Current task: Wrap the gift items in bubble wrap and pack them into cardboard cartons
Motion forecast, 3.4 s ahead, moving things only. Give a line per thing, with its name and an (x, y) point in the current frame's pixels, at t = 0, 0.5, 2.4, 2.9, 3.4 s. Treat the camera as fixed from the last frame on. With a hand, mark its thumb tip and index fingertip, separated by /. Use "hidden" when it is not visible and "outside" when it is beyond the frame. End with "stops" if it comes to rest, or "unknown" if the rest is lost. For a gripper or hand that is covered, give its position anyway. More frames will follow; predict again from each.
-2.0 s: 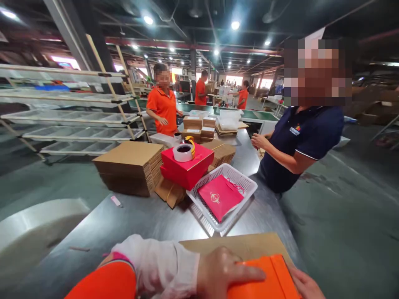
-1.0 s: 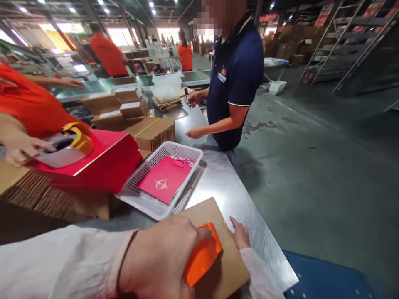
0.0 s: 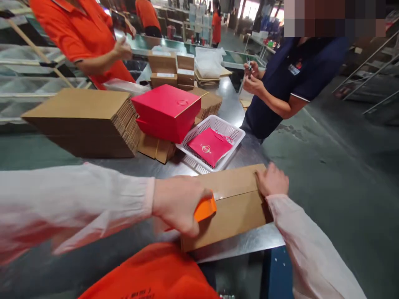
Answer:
orange tape dispenser: (199, 208) hidden (195, 171) (170, 173) (143, 175)
brown cardboard carton: (228, 205) (222, 204) (226, 207) (195, 200) (161, 192)
right hand: (251, 171)/(260, 172) (222, 178)/(230, 169) (281, 188)/(274, 189) unknown

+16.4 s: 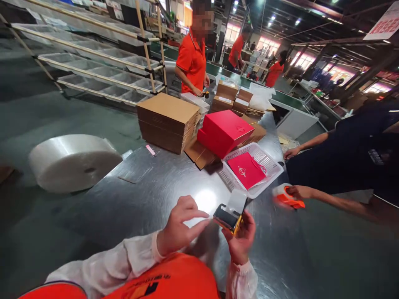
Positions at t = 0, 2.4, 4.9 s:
yellow and black tape dispenser: (231, 216) (270, 226) (216, 218)
left hand: (208, 216)/(208, 218) (251, 270)/(250, 273) unknown
right hand: (226, 227)/(243, 213) (253, 230)/(278, 233) (224, 230)/(222, 226)

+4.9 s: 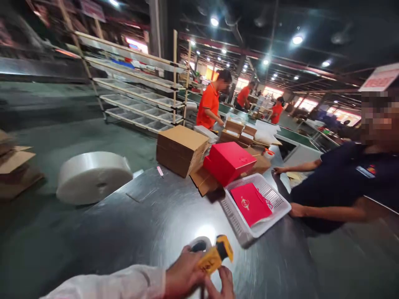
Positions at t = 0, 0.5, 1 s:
yellow and black tape dispenser: (209, 255) (196, 217) hidden

